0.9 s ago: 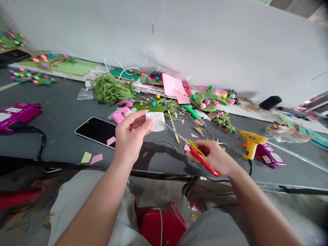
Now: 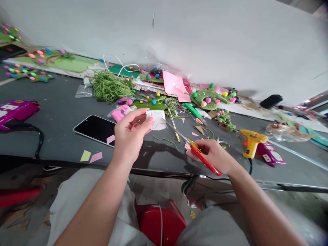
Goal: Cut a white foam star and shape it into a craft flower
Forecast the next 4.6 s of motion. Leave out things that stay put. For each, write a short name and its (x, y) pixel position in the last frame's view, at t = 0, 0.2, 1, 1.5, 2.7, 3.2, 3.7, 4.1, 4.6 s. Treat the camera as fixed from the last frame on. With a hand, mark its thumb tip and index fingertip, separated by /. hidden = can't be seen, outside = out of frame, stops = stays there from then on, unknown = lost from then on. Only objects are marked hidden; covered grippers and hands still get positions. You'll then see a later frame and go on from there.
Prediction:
white foam star piece: (156, 120) (156, 120) (160, 119) (170, 126) (170, 129) (171, 129) (176, 127) (184, 134) (170, 126)
red and yellow handled scissors: (190, 142) (189, 141) (197, 137) (204, 144) (203, 145) (204, 145) (219, 119) (211, 116) (238, 111)
left hand: (155, 119)/(149, 110) (155, 119)/(148, 110) (160, 116)/(155, 108) (174, 125)/(171, 119) (172, 123)/(173, 121) (172, 123)/(173, 121) (177, 125)/(172, 119) (186, 133)/(180, 128) (171, 124)/(167, 119)
right hand: (186, 156)/(199, 157) (186, 156)/(198, 157) (193, 152)/(209, 150) (203, 156)/(216, 157) (203, 158)/(218, 157) (203, 160)/(218, 158) (199, 132)/(206, 135) (188, 134)/(201, 134) (205, 124)/(218, 127)

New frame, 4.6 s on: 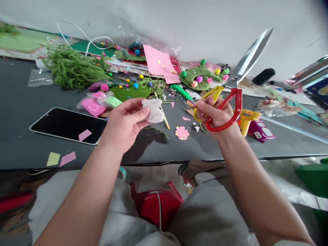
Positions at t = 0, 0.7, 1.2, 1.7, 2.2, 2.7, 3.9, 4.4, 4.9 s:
white foam star piece: (153, 111) (164, 118) (160, 108) (143, 97) (144, 99) (144, 99) (151, 110) (153, 112) (154, 112)
red and yellow handled scissors: (233, 83) (188, 102) (187, 105) (184, 124) (184, 125) (182, 125) (192, 129) stops
left hand: (153, 109)/(149, 103) (164, 118)/(162, 106) (162, 115)/(156, 101) (147, 102)/(140, 93) (148, 104)/(141, 93) (148, 104)/(142, 93) (150, 107)/(149, 100) (154, 108)/(152, 101) (153, 109)/(152, 101)
right hand: (195, 105)/(209, 107) (172, 122)/(182, 124) (174, 118)/(186, 123) (179, 140)/(195, 140) (178, 139)/(193, 141) (177, 140)/(193, 141) (191, 144)/(207, 140) (189, 144)/(205, 143) (189, 144)/(208, 141)

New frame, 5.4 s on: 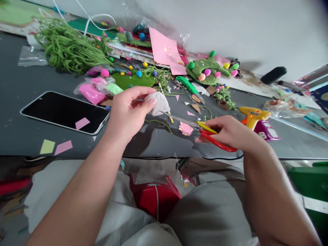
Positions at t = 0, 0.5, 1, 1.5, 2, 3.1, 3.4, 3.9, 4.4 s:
white foam star piece: (159, 103) (163, 101) (172, 108) (174, 109) (170, 105) (150, 91) (150, 91) (150, 93) (159, 96)
red and yellow handled scissors: (199, 126) (209, 101) (212, 90) (218, 93) (209, 95) (191, 121) (191, 122) (191, 123) (204, 106)
left hand: (159, 99)/(158, 92) (163, 102)/(155, 96) (174, 111)/(168, 102) (175, 111)/(171, 99) (173, 109)/(166, 101) (158, 99)/(146, 92) (158, 99)/(145, 92) (159, 99)/(147, 94) (165, 103)/(158, 96)
right hand: (196, 141)/(215, 139) (194, 117)/(204, 122) (188, 112)/(200, 112) (203, 105)/(212, 116) (187, 114)/(193, 119) (184, 140)/(203, 138) (185, 139)/(206, 138) (184, 138)/(207, 138) (190, 124)/(200, 126)

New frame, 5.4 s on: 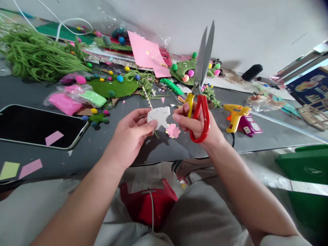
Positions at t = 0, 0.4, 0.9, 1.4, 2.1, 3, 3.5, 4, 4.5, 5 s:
white foam star piece: (159, 118) (149, 111) (130, 101) (133, 104) (133, 104) (135, 105) (130, 103) (141, 114) (146, 119) (147, 119)
red and yellow handled scissors: (197, 91) (190, 101) (182, 125) (180, 127) (180, 127) (179, 127) (186, 127) (190, 131) (187, 132) (188, 133)
left hand: (160, 122)/(155, 112) (150, 114)/(144, 100) (135, 105)/(124, 94) (137, 106)/(128, 96) (137, 105)/(129, 95) (137, 107)/(130, 98) (132, 104)/(126, 92) (144, 112)/(140, 104) (147, 116)/(147, 104) (147, 116)/(147, 104)
right hand: (173, 116)/(186, 113) (181, 116)/(193, 122) (177, 145)/(193, 140) (176, 147)/(191, 142) (175, 145)/(191, 143) (174, 144)/(195, 143) (184, 145)/(201, 139) (189, 146)/(202, 142) (187, 147)/(205, 143) (188, 147)/(206, 142)

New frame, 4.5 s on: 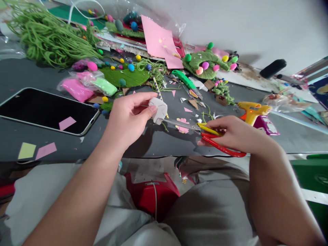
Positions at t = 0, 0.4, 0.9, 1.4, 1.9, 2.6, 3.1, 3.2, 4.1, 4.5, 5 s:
white foam star piece: (158, 110) (159, 110) (159, 111) (166, 108) (169, 111) (164, 108) (143, 90) (141, 89) (143, 93) (144, 89) (147, 91)
red and yellow handled scissors: (199, 128) (200, 129) (201, 128) (208, 113) (220, 89) (220, 90) (187, 119) (186, 118) (186, 121) stops
left hand: (159, 107)/(160, 94) (160, 107)/(160, 95) (161, 108)/(160, 97) (165, 107)/(159, 101) (169, 109)/(162, 103) (164, 106)/(161, 93) (143, 93)/(135, 73) (142, 93)/(134, 73) (142, 94)/(136, 75) (147, 95)/(136, 80) (147, 94)/(135, 85)

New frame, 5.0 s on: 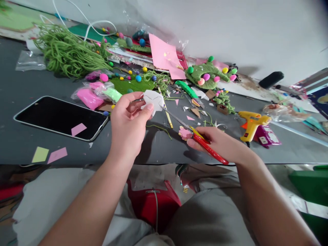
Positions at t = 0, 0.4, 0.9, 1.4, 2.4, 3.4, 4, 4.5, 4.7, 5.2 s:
white foam star piece: (154, 101) (149, 101) (161, 112) (160, 112) (162, 113) (160, 111) (175, 119) (172, 116) (169, 111) (160, 104)
red and yellow handled scissors: (191, 130) (198, 129) (198, 134) (198, 133) (198, 134) (203, 135) (208, 103) (228, 93) (209, 108) (189, 123)
left hand: (154, 104)/(143, 96) (152, 102)/(145, 89) (160, 112)/(159, 101) (160, 111)/(158, 101) (161, 115)/(159, 104) (162, 111)/(157, 103) (180, 124)/(172, 116) (175, 121)/(170, 109) (174, 117)/(166, 107) (168, 109)/(155, 105)
right hand: (186, 147)/(202, 145) (192, 145)/(212, 143) (196, 150)/(213, 147) (195, 150)/(212, 147) (196, 152)/(213, 148) (200, 152)/(219, 147) (184, 124)/(198, 127) (204, 108)/(212, 111) (196, 119)/(205, 128) (179, 143)/(188, 139)

